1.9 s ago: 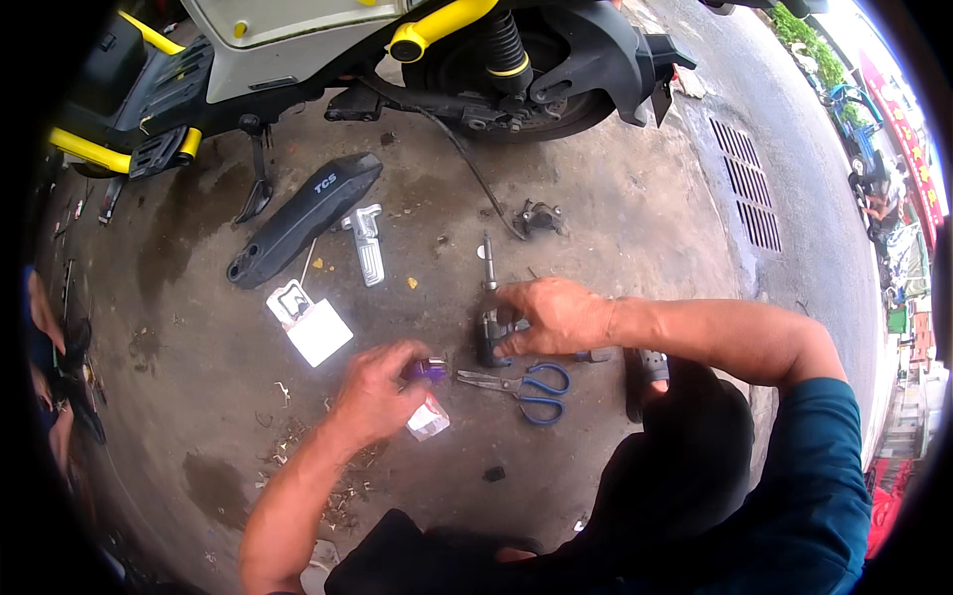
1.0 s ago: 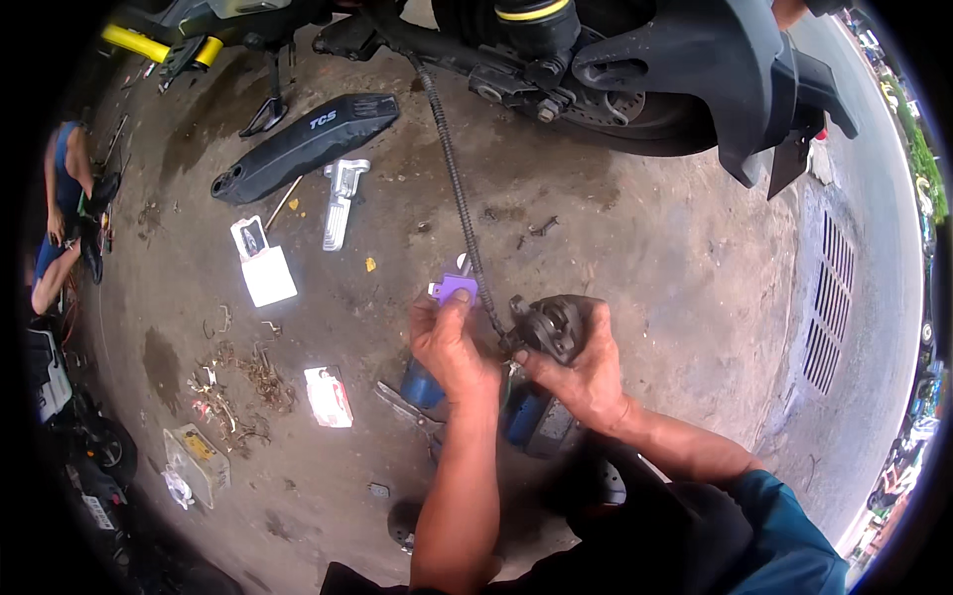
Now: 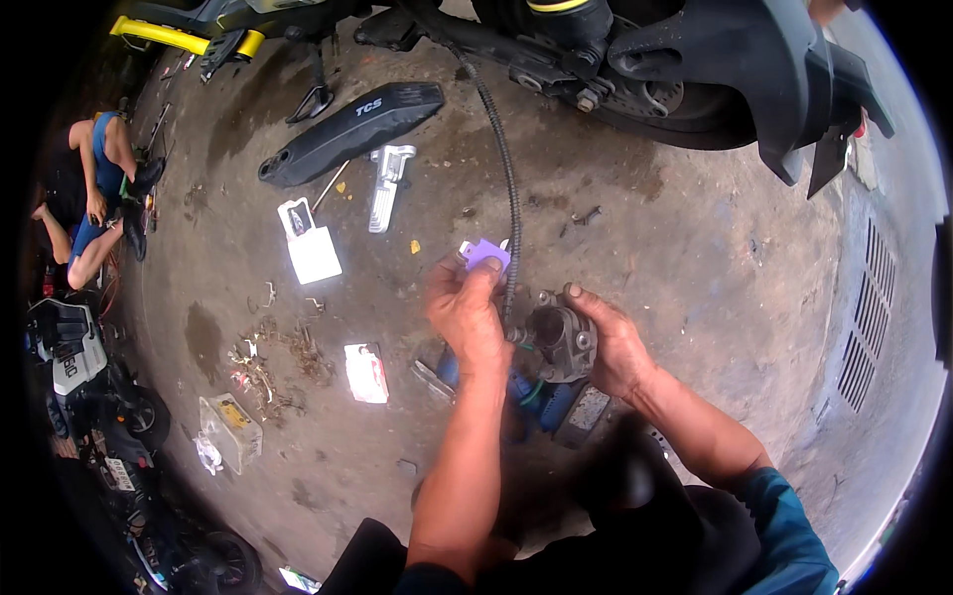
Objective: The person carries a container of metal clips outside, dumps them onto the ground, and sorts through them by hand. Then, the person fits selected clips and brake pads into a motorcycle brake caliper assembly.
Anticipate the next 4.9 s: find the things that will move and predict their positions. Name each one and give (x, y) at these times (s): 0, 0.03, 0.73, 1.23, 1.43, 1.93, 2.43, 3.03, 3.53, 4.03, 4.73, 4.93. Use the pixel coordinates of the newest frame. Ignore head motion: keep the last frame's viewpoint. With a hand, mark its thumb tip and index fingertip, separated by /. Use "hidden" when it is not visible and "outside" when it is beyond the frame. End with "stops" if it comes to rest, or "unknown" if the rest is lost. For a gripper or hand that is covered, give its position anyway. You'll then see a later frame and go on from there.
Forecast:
purple brake pads with metal clip: (485, 256) (484, 254) (439, 272) (409, 336) (454, 328) (499, 303) (510, 298) (495, 291) (472, 265) (479, 277) (492, 281) (503, 283)
dark grey brake caliper on hose: (558, 341) (556, 341) (518, 365) (534, 265) (532, 270) (532, 262) (533, 261) (520, 263) (503, 249) (508, 248) (515, 256) (524, 257)
left hand: (485, 259)/(469, 249) (484, 260)/(468, 250) (441, 277)/(427, 268) (414, 356)/(382, 314) (470, 345)/(441, 324) (511, 314)/(492, 295) (513, 314)/(493, 293) (504, 308)/(479, 288) (481, 283)/(448, 259) (495, 298)/(457, 270) (482, 297)/(479, 272) (488, 299)/(484, 270)
right hand: (585, 282)/(543, 298) (575, 287)/(536, 301) (526, 417)/(504, 311) (587, 203)/(523, 221) (578, 209)/(519, 226) (567, 209)/(520, 215) (563, 211)/(523, 221) (557, 213)/(512, 217) (545, 189)/(496, 205) (551, 192)/(505, 198) (552, 193)/(501, 210) (559, 196)/(508, 214)

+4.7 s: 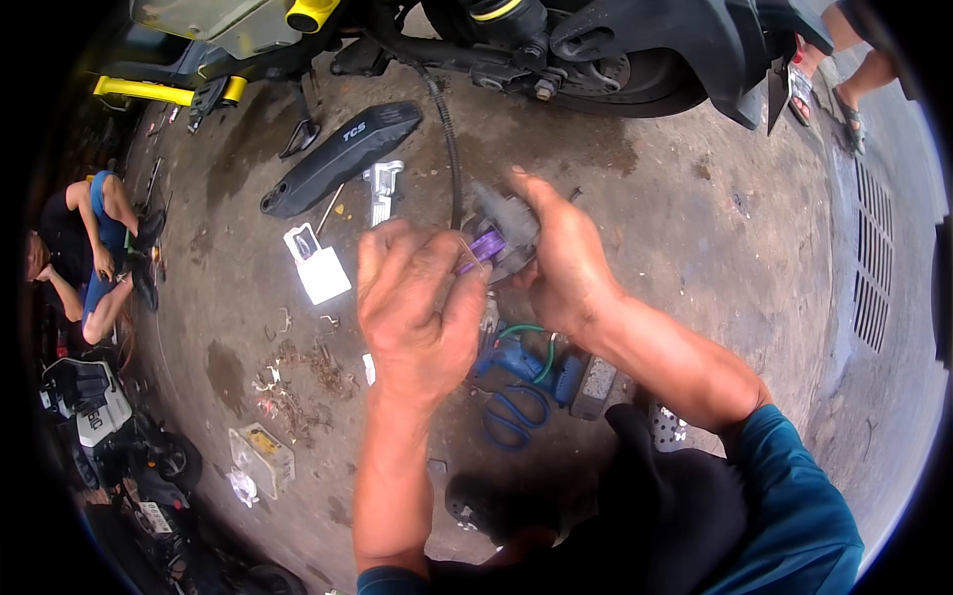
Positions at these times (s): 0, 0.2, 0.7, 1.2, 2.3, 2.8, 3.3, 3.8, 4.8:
purple brake pads with metal clip: (479, 250) (489, 250) (497, 252) (529, 261) (532, 260) (515, 256) (515, 235) (510, 250) (529, 260)
dark grey brake caliper on hose: (502, 234) (510, 233) (517, 234) (543, 229) (542, 232) (529, 218) (511, 229) (504, 243) (518, 246)
white opened blister card packaging: (317, 265) (317, 265) (317, 265) (317, 265) (317, 265) (317, 265) (317, 265) (317, 265) (360, 263)
left hand: (474, 267)/(466, 242) (480, 269)/(471, 241) (493, 271)/(483, 242) (518, 267)/(513, 241) (519, 273)/(511, 250) (507, 263)/(497, 244) (477, 367)/(462, 362) (492, 407)/(473, 405) (380, 280)/(350, 261)
right hand: (523, 170)/(484, 196) (530, 172)/(490, 198) (535, 179)/(498, 201) (540, 236)/(541, 207) (538, 250)/(538, 191) (516, 238)/(525, 181) (514, 217)/(517, 183) (506, 233)/(519, 190) (519, 237)/(542, 191)

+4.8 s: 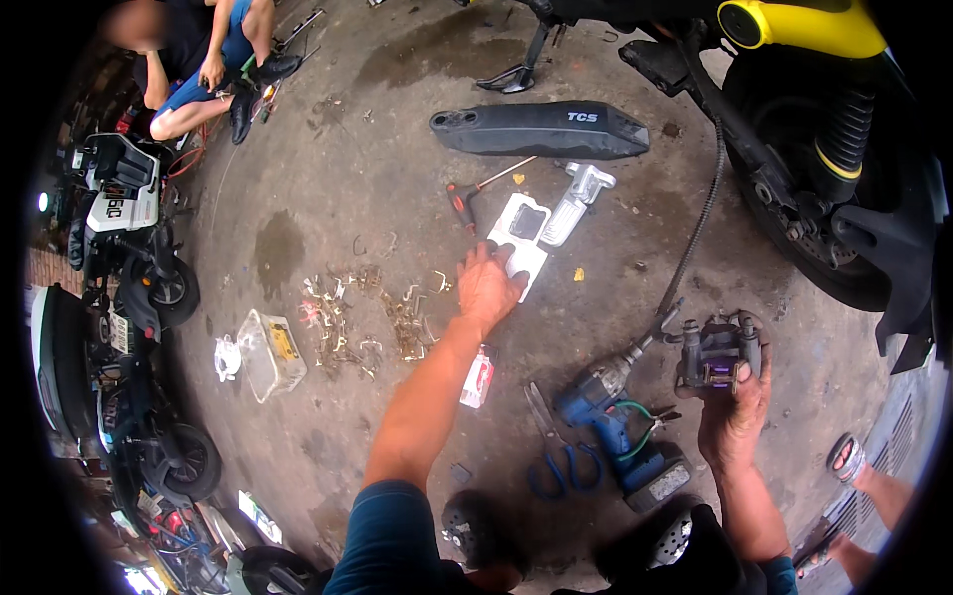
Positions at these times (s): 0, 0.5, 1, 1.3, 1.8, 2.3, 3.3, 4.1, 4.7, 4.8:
purple brake pads with metal clip: (719, 373) (710, 361) (679, 330) (670, 342) (689, 336) (712, 373) (709, 380) (720, 372) (648, 412) (649, 411)
dark grey brake caliper on hose: (718, 356) (707, 344) (678, 320) (671, 327) (686, 323) (708, 348) (701, 355) (718, 346) (688, 395) (664, 414)
T-handle hex key with red and black grip: (479, 186) (483, 198) (599, 371) (643, 403) (647, 406) (557, 358) (535, 384) stops
left hand: (511, 268)/(490, 230) (467, 214)/(456, 205) (586, 383)/(590, 360) (648, 429)/(644, 399) (648, 422)/(647, 412) (617, 394)/(597, 368) (673, 387)/(684, 366) (677, 376)/(695, 354) (636, 415)/(613, 374) (590, 404)/(580, 368)
right hand: (745, 363)/(748, 314) (736, 350)/(726, 312) (706, 323)/(699, 294) (693, 338)/(696, 297) (707, 334)/(705, 298) (735, 369)/(726, 312) (752, 356)/(715, 320) (758, 340)/(721, 309) (658, 472)/(703, 336) (618, 476)/(697, 357)

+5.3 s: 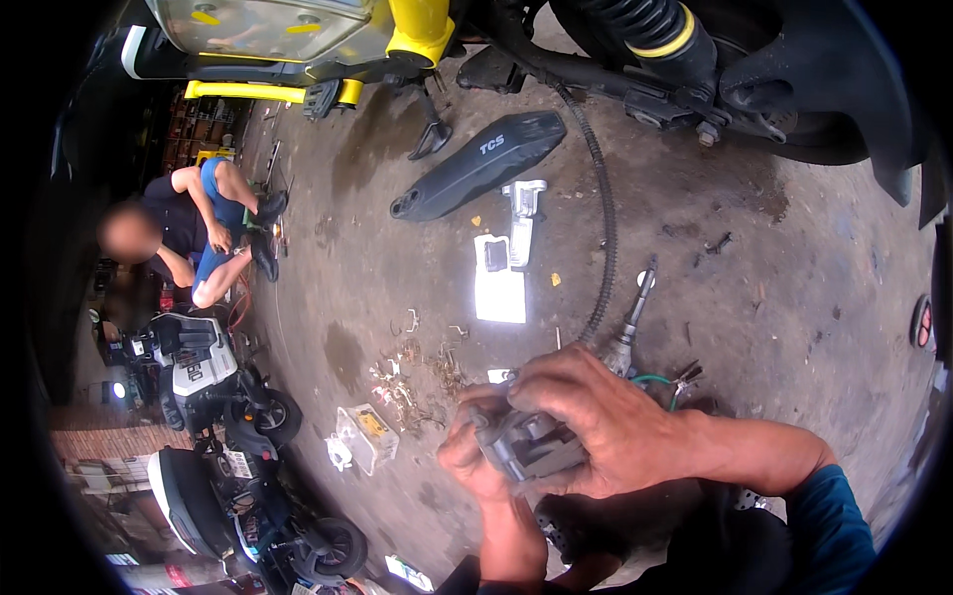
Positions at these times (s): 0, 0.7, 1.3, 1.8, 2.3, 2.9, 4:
purple brake pads with metal clip: (558, 401) (588, 389) (529, 337) stops
dark grey brake caliper on hose: (532, 442) (710, 326) (709, 309) (730, 279) (723, 294) (712, 324) (714, 287)
left hand: (500, 421)/(509, 415) (590, 401)/(576, 385) (526, 338)/(527, 341) (529, 337)/(532, 338) (522, 342)/(525, 341) (697, 310)/(694, 308) (691, 326)/(669, 313)
right hand: (530, 489)/(515, 392) (749, 282)/(698, 281) (724, 295)/(713, 275) (749, 275)/(744, 248) (737, 290)/(731, 263) (709, 346)/(727, 299) (741, 299)/(744, 272)

